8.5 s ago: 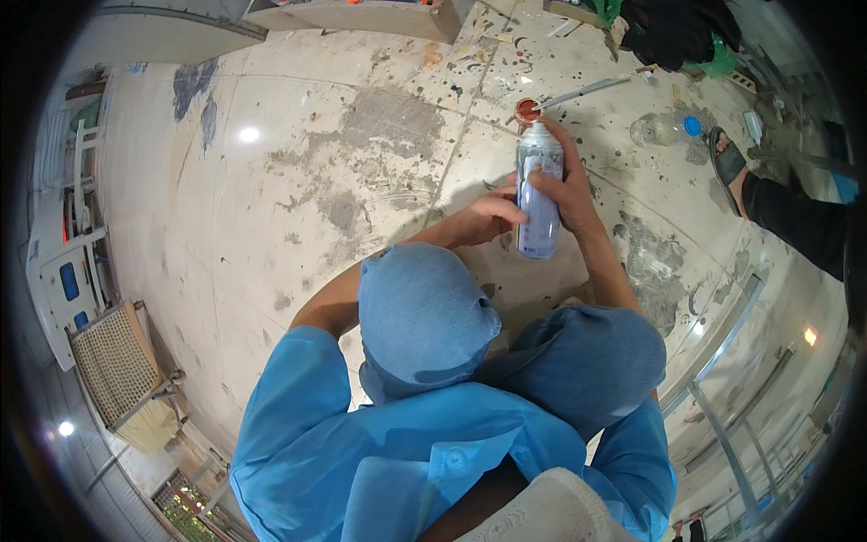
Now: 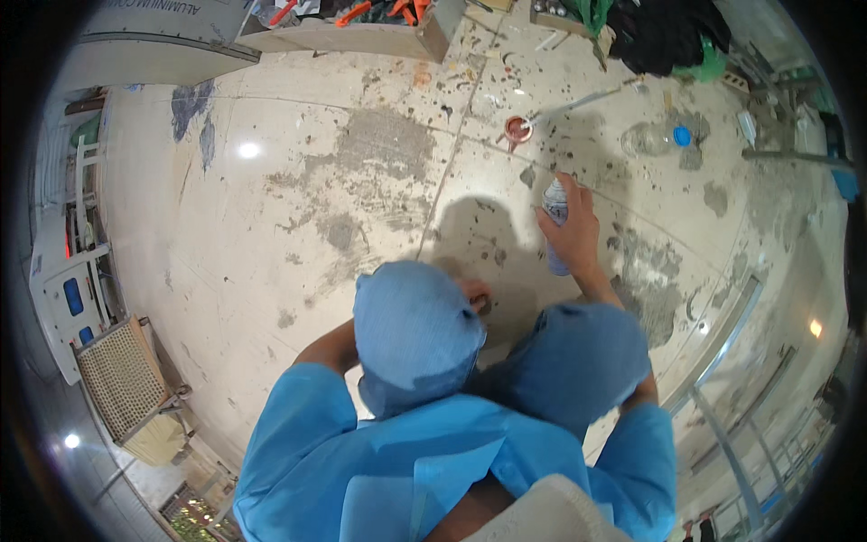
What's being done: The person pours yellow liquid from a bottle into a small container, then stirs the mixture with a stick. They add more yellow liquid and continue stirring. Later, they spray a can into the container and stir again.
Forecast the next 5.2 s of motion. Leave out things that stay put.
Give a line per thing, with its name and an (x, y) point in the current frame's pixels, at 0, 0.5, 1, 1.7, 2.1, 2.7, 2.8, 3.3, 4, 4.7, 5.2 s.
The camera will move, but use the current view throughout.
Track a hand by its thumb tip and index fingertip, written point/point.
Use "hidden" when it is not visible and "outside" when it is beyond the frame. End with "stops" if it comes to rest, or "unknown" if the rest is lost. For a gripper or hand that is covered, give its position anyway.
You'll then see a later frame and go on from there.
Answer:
pale blue spray can: (558, 226) (543, 176) (557, 187) (698, 122) stops
small jar of red paint: (516, 131) (516, 131) (516, 131) (516, 131) (513, 134) (505, 143) (504, 152) (508, 182) stops
long metal stirring stick: (580, 102) (580, 102) (580, 102) (580, 102) (580, 102) (580, 102) (580, 102) (571, 178) (586, 193) (578, 187) (595, 196)
right hand: (539, 202)/(558, 163) (522, 162)/(529, 124) (542, 172)/(563, 133) (697, 113)/(724, 112) (719, 127)/(738, 124) (561, 192)/(569, 175) (557, 172)/(565, 156) (535, 182)/(534, 177) (541, 186)/(540, 193) (547, 186)/(547, 193) (541, 189)/(540, 188)

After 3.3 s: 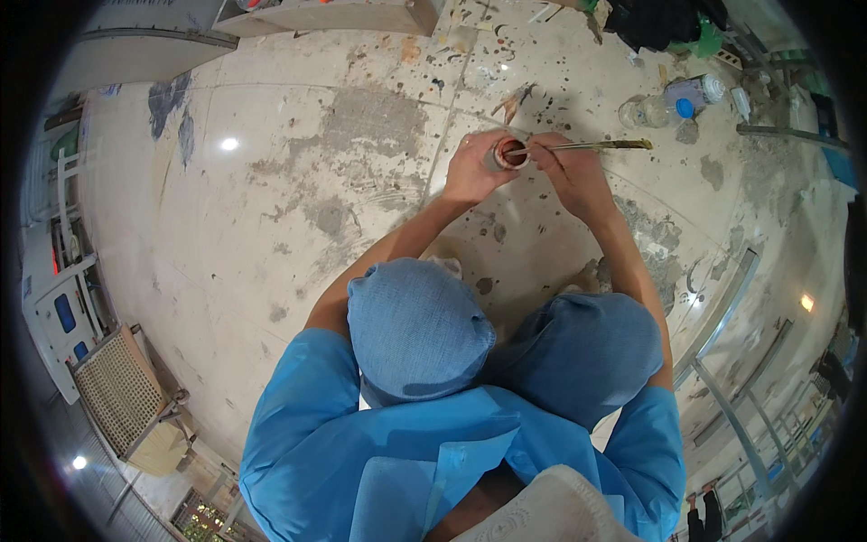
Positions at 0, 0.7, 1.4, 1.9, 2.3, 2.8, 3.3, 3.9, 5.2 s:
small jar of red paint: (507, 154) (512, 160) (516, 163) (512, 158) (514, 158) (510, 155) (513, 157) (517, 163) (520, 167)
long metal stirring stick: (578, 146) (595, 162) (586, 156) (604, 165) (601, 169) (629, 175) (586, 197) (605, 162) (606, 162)
right hand: (537, 153)/(534, 147) (544, 156)/(542, 164) (550, 156)/(549, 164) (544, 159)/(541, 159) (543, 164)/(542, 164) (580, 158)/(568, 153) (555, 169)/(551, 162) (554, 163)/(549, 168) (557, 165)/(554, 173)

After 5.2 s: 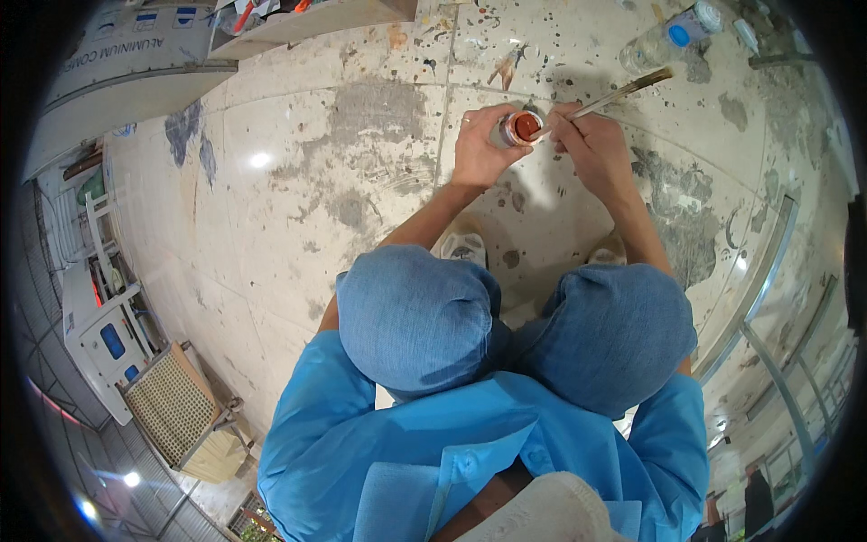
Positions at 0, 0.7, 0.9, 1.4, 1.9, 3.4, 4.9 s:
long metal stirring stick: (600, 103) (608, 109) (610, 108) (599, 115) (598, 106) (594, 114) (590, 135)
left hand: (526, 152)/(515, 113) (526, 150)/(514, 111) (524, 148)/(513, 110) (526, 150)/(515, 112) (525, 149)/(512, 111) (527, 150)/(514, 113) (519, 136)/(504, 100)

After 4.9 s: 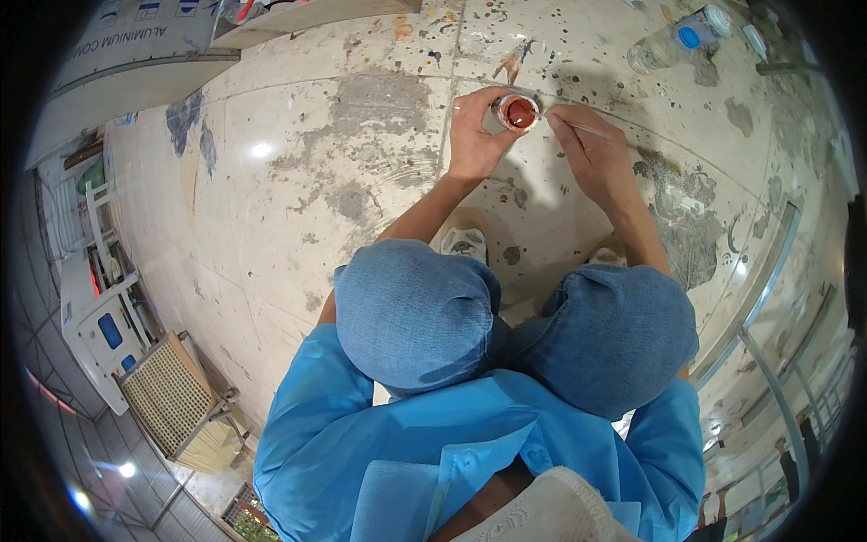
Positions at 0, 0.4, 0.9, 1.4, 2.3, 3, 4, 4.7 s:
small jar of red paint: (515, 114) (519, 117) (522, 119) (523, 121) (522, 122) (529, 129) (524, 125) (521, 121)
long metal stirring stick: (596, 133) (624, 123) (616, 106) (626, 115) (616, 111) (610, 125) (619, 123) (639, 120)
left hand: (524, 131)/(510, 95) (528, 136)/(514, 100) (531, 140)/(517, 102) (531, 143)/(520, 105) (531, 145)/(519, 107) (537, 151)/(525, 113) (532, 147)/(521, 107) (530, 146)/(517, 106)
right hand: (556, 122)/(553, 115) (568, 113)/(561, 123) (566, 112)/(564, 120) (569, 114)/(565, 121) (568, 115)/(563, 122) (564, 124)/(557, 122) (565, 118)/(563, 118) (580, 116)/(571, 113)

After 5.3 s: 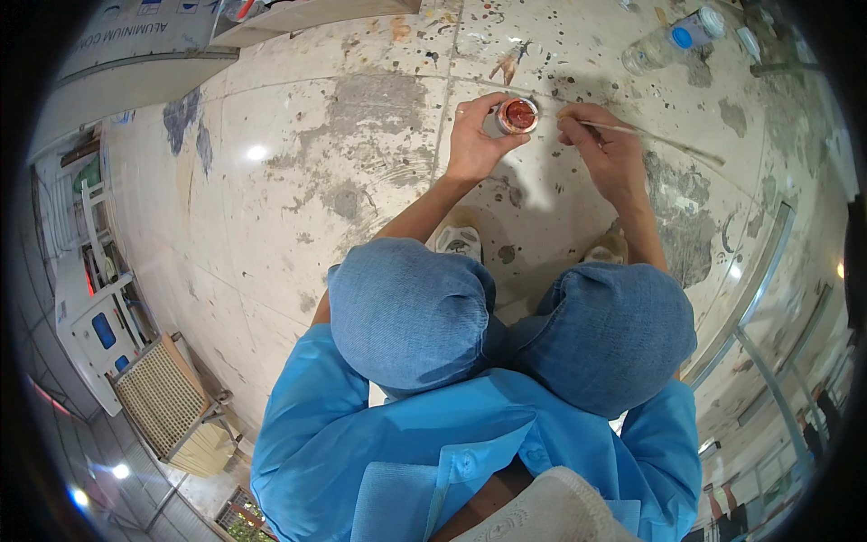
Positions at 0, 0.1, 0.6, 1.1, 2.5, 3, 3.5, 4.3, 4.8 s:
small jar of red paint: (515, 117) (512, 114) (515, 119) (507, 107) (491, 87) (490, 90) (494, 91) (509, 105) (508, 107)
long metal stirring stick: (629, 131) (625, 136) (633, 114) (634, 109) (626, 57) (631, 60) (628, 80) (610, 81) (623, 104)
left hand: (524, 140)/(508, 102) (523, 139)/(508, 101) (526, 141)/(513, 103) (518, 127)/(500, 91) (508, 109)/(480, 72) (507, 111)/(481, 73) (509, 114)/(487, 75) (524, 129)/(502, 87) (523, 132)/(504, 90)
right hand: (569, 118)/(560, 115) (565, 126)/(560, 123) (579, 107)/(572, 106) (570, 102)/(563, 99) (608, 47)/(594, 46) (609, 52)/(593, 50) (567, 75)/(558, 74) (548, 93)/(549, 105) (552, 98)/(557, 110)

